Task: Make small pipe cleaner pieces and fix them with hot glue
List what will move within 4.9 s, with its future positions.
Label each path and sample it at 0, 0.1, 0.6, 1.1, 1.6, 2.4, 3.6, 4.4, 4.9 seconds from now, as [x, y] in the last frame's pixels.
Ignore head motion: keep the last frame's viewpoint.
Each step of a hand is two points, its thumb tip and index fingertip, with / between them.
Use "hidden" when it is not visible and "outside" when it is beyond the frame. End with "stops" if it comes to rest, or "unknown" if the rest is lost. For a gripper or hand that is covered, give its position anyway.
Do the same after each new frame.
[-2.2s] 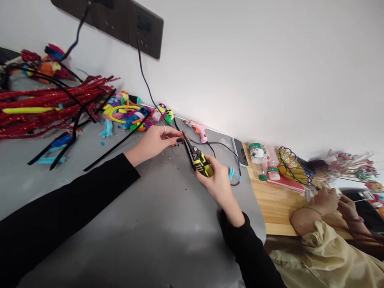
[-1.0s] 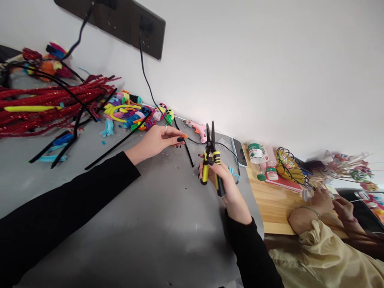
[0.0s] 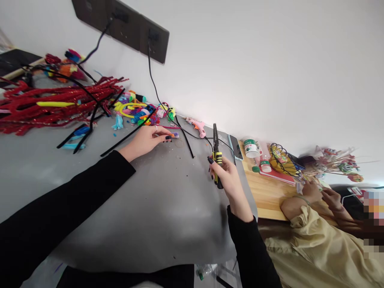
yellow and black pliers: [217, 157] [213, 157] [208, 151] [218, 150] stops
small orange pipe cleaner piece: [170, 135] [169, 136] [164, 143] [172, 129] [173, 131] [168, 130] hidden hidden [170, 129]
thin tan rubber band: hidden hidden hidden hidden hidden [180, 142] [184, 141] [188, 140] [184, 150]
left hand: [173, 136]/[172, 136] [171, 138]/[171, 138] [168, 144]/[168, 143] [172, 127]/[174, 128] [171, 128]/[175, 129] [175, 133]/[172, 133] [181, 141]/[182, 143] [188, 139]/[180, 142] [177, 147]/[171, 149]
right hand: [209, 160]/[210, 160] [206, 163]/[210, 157] [204, 156]/[212, 148] [190, 137]/[184, 135] [187, 135]/[179, 136] [193, 149]/[186, 154] [188, 140]/[189, 142] [192, 137]/[189, 136] [188, 146]/[192, 149]

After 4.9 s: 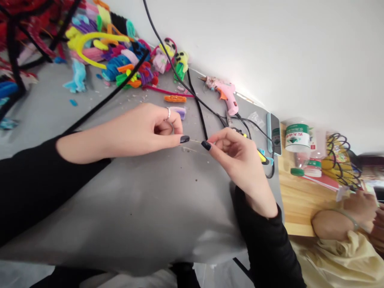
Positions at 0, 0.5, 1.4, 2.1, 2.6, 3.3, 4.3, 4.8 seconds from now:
thin tan rubber band: [195, 145] [185, 153] [183, 154] [184, 149] [183, 152] [184, 155] [184, 160] [185, 158]
left hand: [184, 140]/[172, 141] [186, 129]/[171, 136] [166, 137]/[170, 139] [166, 134]/[176, 139] [166, 140]/[168, 147] [151, 146]/[168, 151] [144, 158]/[166, 158] unknown
right hand: [204, 141]/[209, 144] [203, 141]/[207, 148] [202, 150]/[201, 152] [204, 145]/[193, 147] [206, 152]/[196, 155] [201, 159]/[197, 168] [201, 162]/[199, 174] [205, 159]/[200, 166]

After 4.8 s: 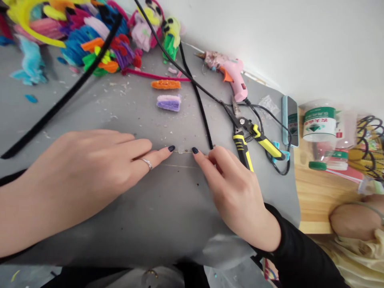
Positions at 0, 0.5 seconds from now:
right hand: [207, 161]/[201, 168] [209, 156]/[199, 157]

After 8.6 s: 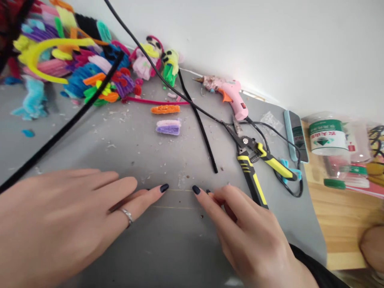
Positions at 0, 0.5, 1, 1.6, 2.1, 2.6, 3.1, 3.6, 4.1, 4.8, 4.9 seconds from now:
thin tan rubber band: [179, 199] [179, 197] [185, 178] hidden hidden hidden hidden hidden hidden hidden hidden
right hand: [217, 205]/[201, 203] [212, 197]/[203, 205] [232, 185]/[210, 182] [235, 119]/[221, 99] [218, 177]/[184, 180] [214, 178]/[182, 179] [211, 182]/[183, 185] [211, 184]/[182, 184] [218, 183]/[182, 185] [211, 183]/[185, 181] [209, 183]/[184, 179]

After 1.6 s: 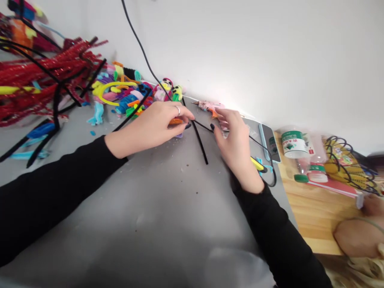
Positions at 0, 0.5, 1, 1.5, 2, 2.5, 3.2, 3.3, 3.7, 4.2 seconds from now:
left hand: [185, 122]/[193, 121] [171, 111]/[181, 111] [172, 111]/[180, 112] [171, 112]/[180, 113] [171, 113]/[179, 114] [170, 111]/[179, 112] [172, 110]/[178, 112] [172, 110]/[178, 113] [170, 112]/[178, 113] [171, 113]/[179, 113]
right hand: [218, 127]/[209, 115] [209, 165]/[185, 167] [206, 166]/[184, 167] [204, 168]/[185, 171] [204, 171]/[184, 170] [208, 169]/[184, 171] [204, 170]/[186, 168] [203, 171]/[185, 167] [207, 167]/[187, 162] [210, 168]/[185, 163]

